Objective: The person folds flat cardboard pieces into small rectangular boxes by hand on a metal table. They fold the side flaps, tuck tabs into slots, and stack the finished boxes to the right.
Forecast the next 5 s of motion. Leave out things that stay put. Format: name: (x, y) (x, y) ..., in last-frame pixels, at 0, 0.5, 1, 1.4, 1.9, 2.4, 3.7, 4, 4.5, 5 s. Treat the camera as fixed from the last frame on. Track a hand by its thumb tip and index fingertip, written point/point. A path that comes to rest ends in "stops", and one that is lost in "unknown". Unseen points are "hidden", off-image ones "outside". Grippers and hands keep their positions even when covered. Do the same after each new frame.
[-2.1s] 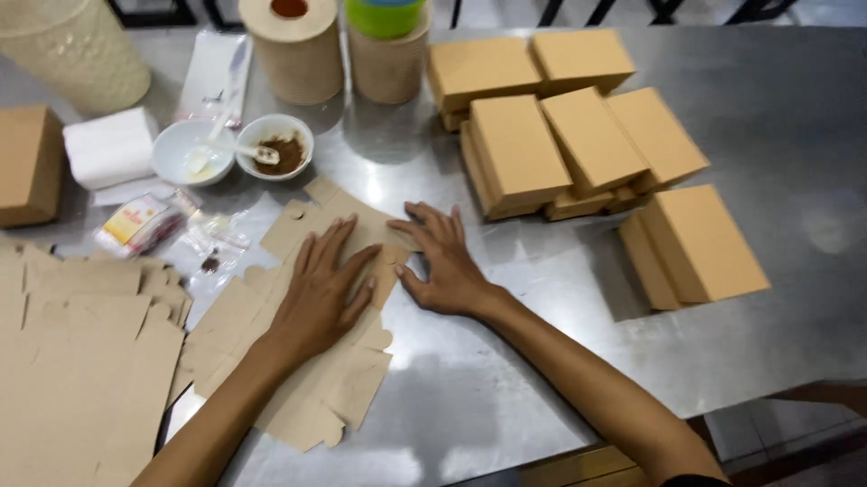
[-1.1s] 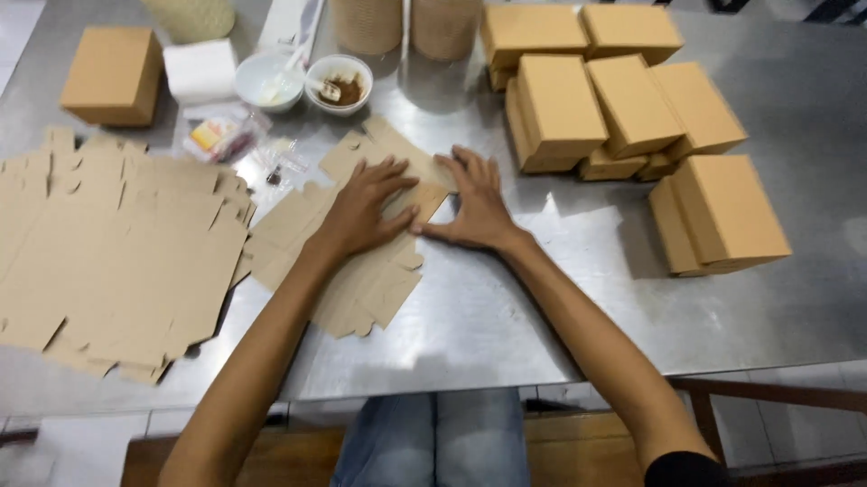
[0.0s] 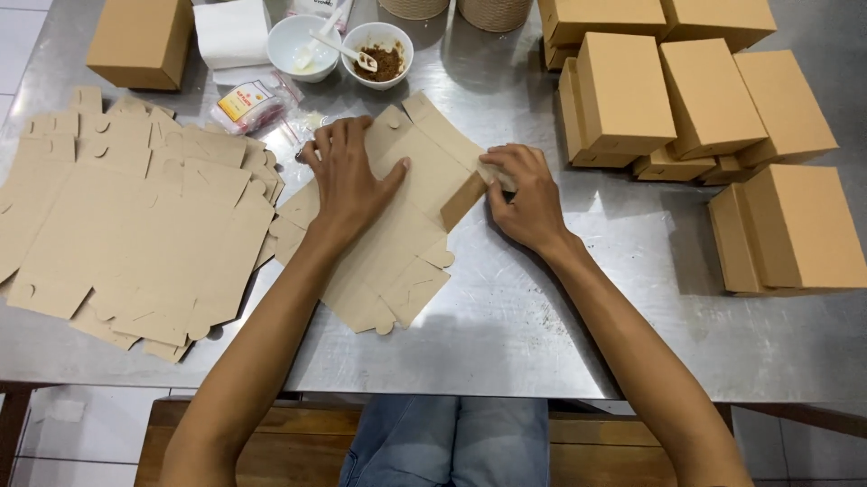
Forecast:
flat die-cut cardboard box blank: (379, 216) (409, 257) (420, 257) (414, 249) stops
left hand: (401, 163)/(369, 120) (455, 213)/(470, 210) (476, 251)/(489, 247) (451, 246)/(465, 181) (465, 253)/(463, 177) stops
right hand: (495, 183)/(479, 160) (502, 180)/(485, 170) (494, 239)/(481, 239) (483, 251)/(477, 247) (464, 236)/(475, 159) (479, 260)/(479, 165) (465, 234)/(475, 154) (464, 229)/(471, 166) (480, 268)/(477, 170) (486, 292)/(477, 169)

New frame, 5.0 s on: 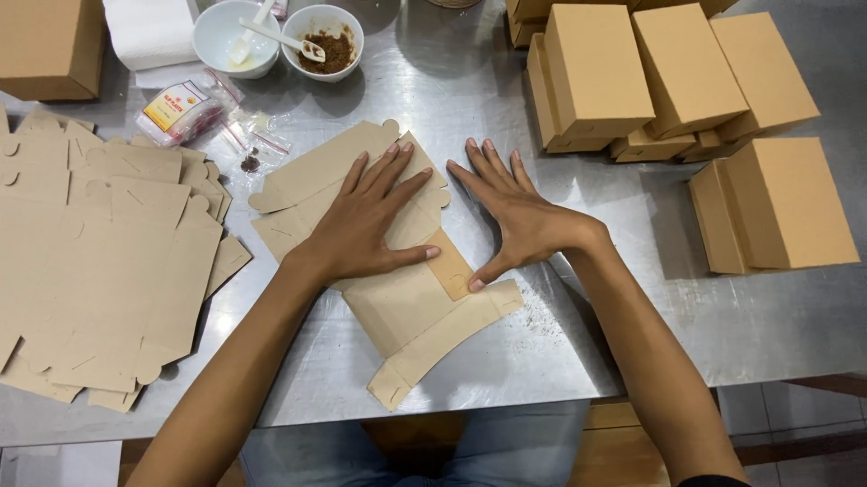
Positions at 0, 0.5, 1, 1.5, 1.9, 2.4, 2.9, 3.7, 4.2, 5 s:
right hand: (466, 301)/(446, 166) (438, 248)/(434, 170) (441, 248)/(434, 171) (459, 297)/(437, 174) (468, 304)/(439, 173) (452, 275)/(442, 174) (440, 236)/(449, 153) (453, 259)/(451, 156) (456, 283)/(433, 205) (474, 273)/(454, 238)

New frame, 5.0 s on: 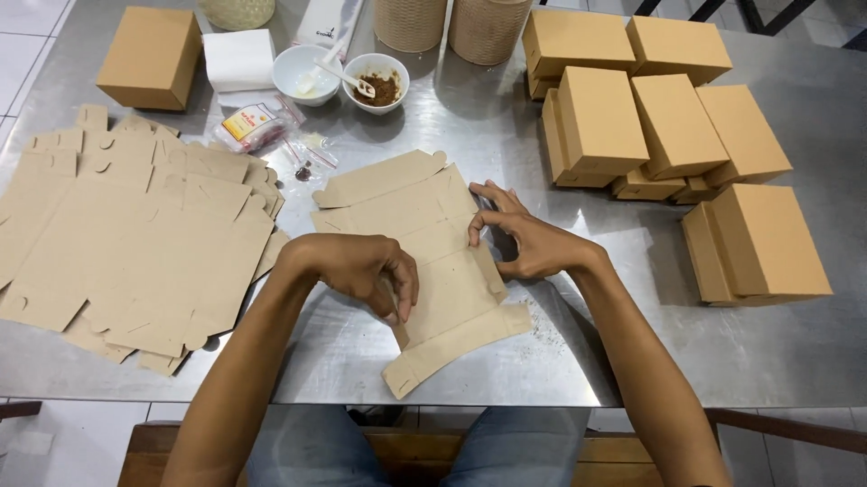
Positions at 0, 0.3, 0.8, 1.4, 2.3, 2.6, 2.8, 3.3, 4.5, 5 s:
flat die-cut cardboard box blank: (417, 264) (425, 258) (428, 154) (424, 260) (417, 274) stops
left hand: (389, 333)/(405, 322) (403, 291)/(410, 291) (327, 131)/(333, 108) (366, 191)/(354, 163) (458, 244)/(456, 203) stops
right hand: (490, 277)/(474, 245) (488, 275)/(480, 248) (505, 205)/(483, 197) (482, 221)/(482, 229) (460, 247)/(465, 171) (458, 252)/(468, 168) (464, 232)/(469, 167) (468, 205)/(472, 166) (461, 253)/(468, 174) (464, 234)/(469, 174)

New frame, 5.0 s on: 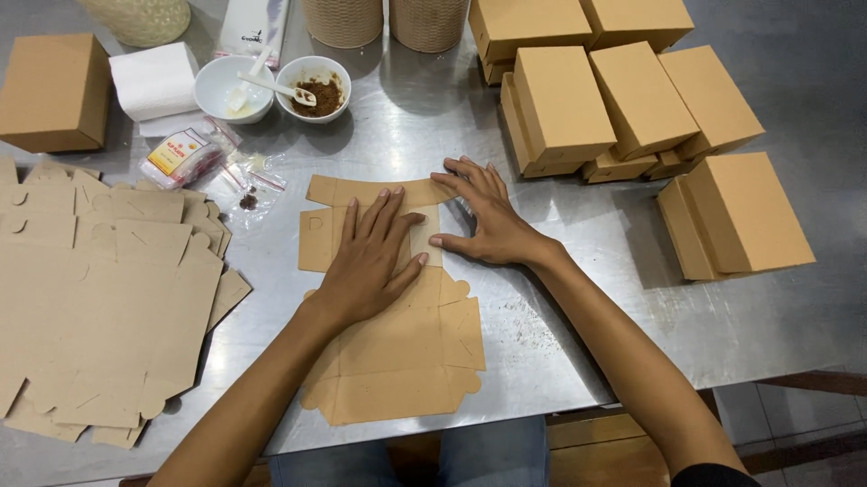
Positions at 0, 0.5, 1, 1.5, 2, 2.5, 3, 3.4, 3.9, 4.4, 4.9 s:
left hand: (425, 255)/(421, 220) (425, 256)/(423, 218) (425, 254)/(423, 218) (424, 254)/(422, 219) (424, 253)/(422, 219) (414, 253)/(412, 217) (340, 255)/(326, 202) (330, 263)/(309, 205) (327, 260)/(319, 195) (338, 254)/(334, 191) (329, 237)/(354, 196)
right hand: (433, 244)/(429, 179) (433, 216)/(433, 176) (434, 219)/(431, 177) (433, 253)/(427, 179) (433, 266)/(425, 181) (435, 229)/(428, 177) (434, 216)/(434, 177) (435, 212)/(434, 176) (428, 237)/(429, 178) (429, 253)/(425, 182) (446, 255)/(396, 218)

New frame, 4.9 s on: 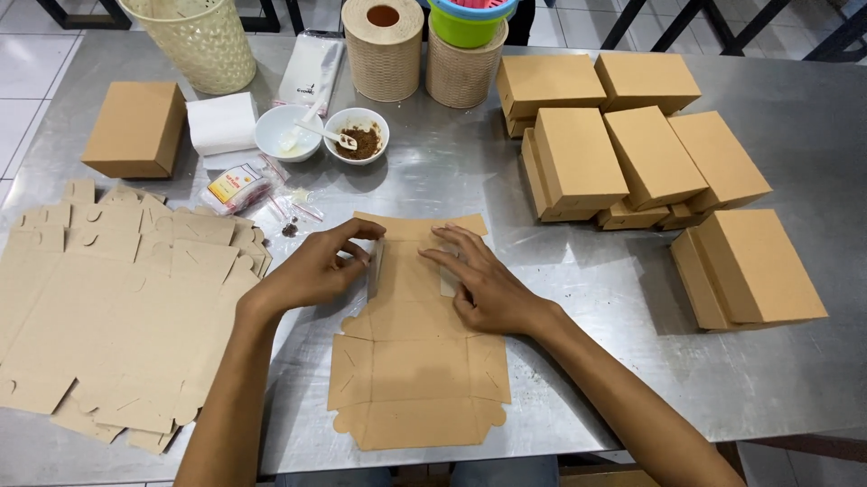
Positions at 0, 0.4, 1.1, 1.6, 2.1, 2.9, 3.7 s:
left hand: (361, 266)/(385, 231) (375, 277)/(391, 244) (386, 284)/(395, 239) (386, 285)/(394, 246) (376, 272)/(383, 239) (370, 269)/(375, 236) (369, 303)/(372, 255)
right hand: (465, 290)/(421, 253) (470, 291)/(422, 257) (440, 301)/(394, 286) (425, 306)/(394, 285) stops

